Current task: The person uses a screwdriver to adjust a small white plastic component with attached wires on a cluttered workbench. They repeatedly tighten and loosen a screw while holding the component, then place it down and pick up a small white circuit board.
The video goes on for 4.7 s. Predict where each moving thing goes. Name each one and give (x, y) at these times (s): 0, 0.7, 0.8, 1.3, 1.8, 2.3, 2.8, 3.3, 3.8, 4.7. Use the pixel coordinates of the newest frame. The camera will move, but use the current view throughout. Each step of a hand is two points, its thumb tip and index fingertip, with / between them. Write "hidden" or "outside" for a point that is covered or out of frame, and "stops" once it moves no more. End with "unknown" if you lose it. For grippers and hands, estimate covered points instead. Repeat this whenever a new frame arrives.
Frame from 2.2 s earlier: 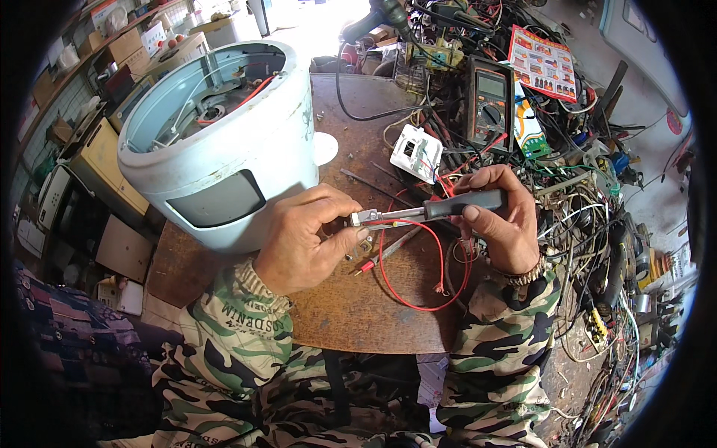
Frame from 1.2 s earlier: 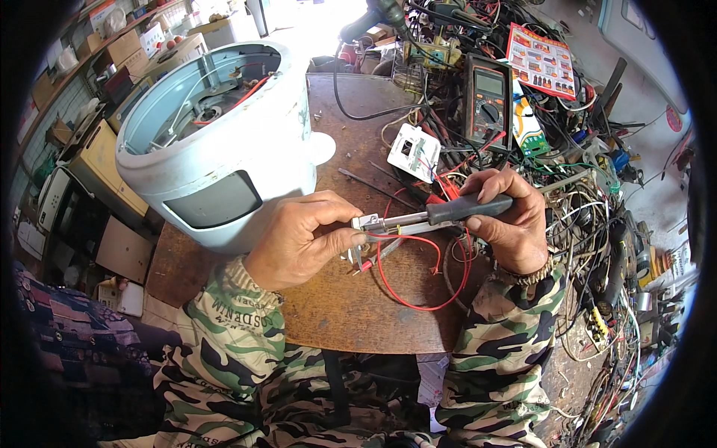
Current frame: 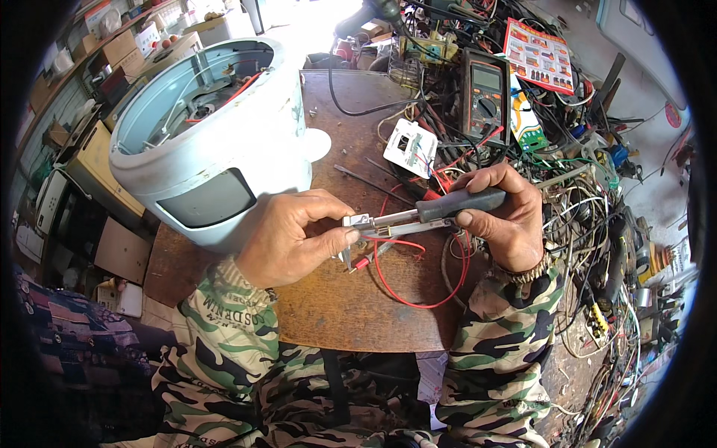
black-handled socket screwdriver: (432, 208) (455, 199) (486, 186) (429, 222) (421, 238) (420, 240) (484, 229) (462, 209) (455, 211) (439, 195)
white switch with metal lever and red wire: (370, 230) (367, 228) (371, 230) (369, 226) (371, 229) (369, 230) (371, 231) (384, 242) (390, 242) (372, 222)
left hand: (355, 238)/(355, 223) (346, 235)/(348, 221) (351, 236)/(351, 223) (354, 233)/(353, 217) (354, 233)/(354, 217) (353, 234)/(354, 217) (356, 237)/(355, 222) (370, 248)/(370, 235) (379, 248)/(378, 233) (360, 230)/(357, 215)
right hand: (459, 217)/(472, 189) (490, 200)/(499, 177) (533, 175)/(528, 161) (407, 224)/(404, 202) (406, 233)/(395, 219) (401, 240)/(396, 226) (553, 155)/(534, 163) (558, 153)/(523, 159) (556, 157)/(518, 161) (485, 165)/(484, 156)

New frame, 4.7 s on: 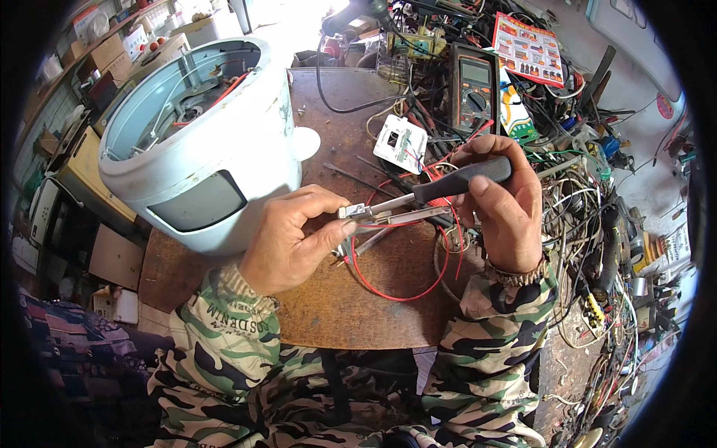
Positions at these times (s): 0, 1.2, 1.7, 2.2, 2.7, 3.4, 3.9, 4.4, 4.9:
black-handled socket screwdriver: (431, 190) (425, 196) (427, 200) (429, 204) (425, 205) (416, 210) (412, 211) (466, 162) (440, 174)
left hand: (352, 228)/(349, 213) (347, 228)/(345, 211) (348, 230)/(346, 213) (348, 228)/(344, 207) (342, 228)/(339, 206) (342, 230)/(338, 209) (347, 233)/(339, 209) (337, 220)/(339, 213) (332, 211)/(337, 210)
right hand: (477, 159)/(476, 150) (456, 176)/(463, 162) (454, 171)/(461, 174) (454, 175)/(459, 186) (457, 180)/(464, 192) (454, 187)/(460, 194) (455, 185)/(458, 194) (488, 158)/(487, 168) (449, 176)/(451, 174)

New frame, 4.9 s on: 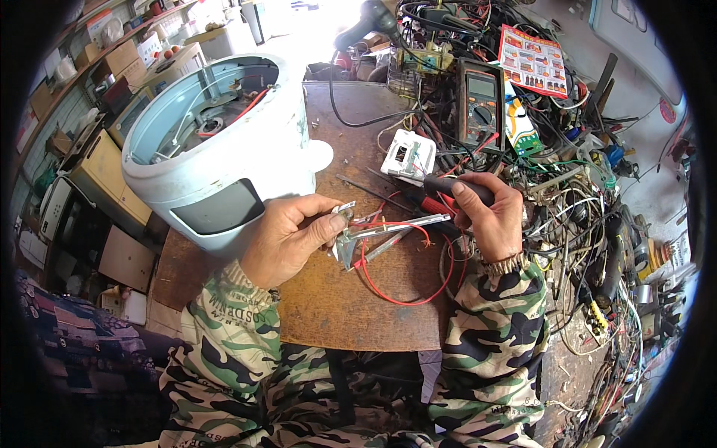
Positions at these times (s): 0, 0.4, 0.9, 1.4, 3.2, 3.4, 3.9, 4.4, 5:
black-handled socket screwdriver: (443, 185) (422, 204) (413, 229) stops
white switch with metal lever and red wire: (361, 226) (362, 227) (363, 226) (363, 215) (374, 225) (376, 231) (373, 236) (379, 238) (324, 216)
left hand: (343, 219)/(347, 219) (347, 225)/(351, 216) (350, 230)/(350, 216) (342, 221)/(338, 201) (361, 234)/(365, 212) (361, 245)/(364, 220) (372, 260)/(365, 218) (379, 269)/(377, 228) (315, 221)/(313, 194)
right hand: (454, 187)/(455, 185) (439, 208)/(439, 197) (415, 244)/(417, 202) (424, 260)/(425, 238) (409, 235)/(407, 219) (392, 248)/(392, 218) (392, 246)/(387, 224) (399, 239)/(392, 218) (437, 186)/(437, 177)

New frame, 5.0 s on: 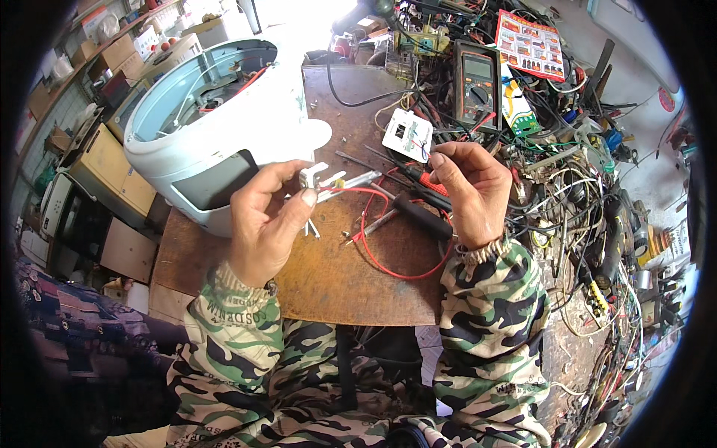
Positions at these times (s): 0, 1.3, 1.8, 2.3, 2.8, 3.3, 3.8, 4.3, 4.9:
white switch with metal lever and red wire: (324, 187) (281, 259) (295, 259) (288, 261) (307, 247) (304, 252) (288, 217) (329, 186) (324, 199)
tiny metal contact strip: (431, 149) hidden (330, 185) (218, 232) (233, 194) hidden hidden hidden hidden
small yellow loop: hidden hidden (332, 190) (260, 215) (205, 236) stops
left hand: (315, 191)/(313, 166) (270, 273)/(269, 254) (289, 269)/(285, 249) (304, 258)/(301, 235) (306, 253)/(302, 238) (301, 263)/(301, 245) (273, 217)/(277, 194) (307, 204)/(307, 180) (310, 213)/(307, 194)
right hand: (436, 158)/(436, 151) (378, 220)/(374, 211) (334, 188)/(337, 191) (225, 237)/(229, 232) (244, 198)/(231, 187) (404, 155)/(403, 154) (403, 158)/(400, 160) (370, 186)/(370, 186) (364, 238)/(354, 243)

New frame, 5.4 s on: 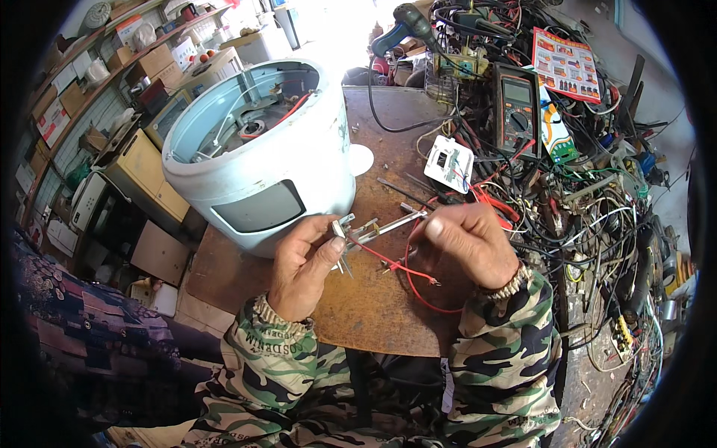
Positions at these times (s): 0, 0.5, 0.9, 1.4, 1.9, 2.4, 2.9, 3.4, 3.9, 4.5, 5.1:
white switch with metal lever and red wire: (358, 234) (352, 257) (355, 268) stops
left hand: (343, 241)/(345, 222) (344, 270)/(338, 251) (303, 283)/(301, 265) (324, 288)/(318, 275) (372, 300)/(344, 264) (360, 301)/(340, 267) (371, 301)/(346, 266) stops
right hand: (427, 222)/(422, 248) (522, 155)/(505, 170) (528, 154)/(511, 168) (500, 171)/(491, 183) (467, 188)/(465, 192) (584, 170)/(583, 163) (547, 172)/(547, 167) (528, 175)/(529, 172) (522, 176)/(522, 173) (518, 178)/(518, 176) (515, 179)/(515, 177)

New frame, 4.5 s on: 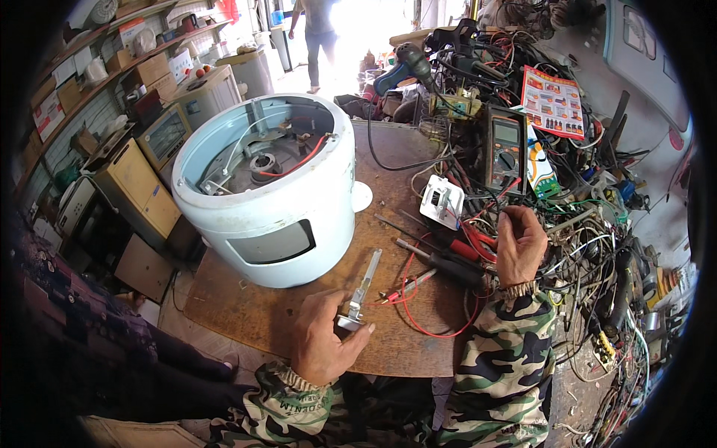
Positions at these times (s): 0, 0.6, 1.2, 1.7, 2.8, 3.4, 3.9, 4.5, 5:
right hand: (504, 216)/(504, 213) (501, 217)/(501, 214) (499, 218)/(499, 216) (499, 219)/(499, 218) (496, 219)/(495, 218) (494, 221)/(494, 219) stops

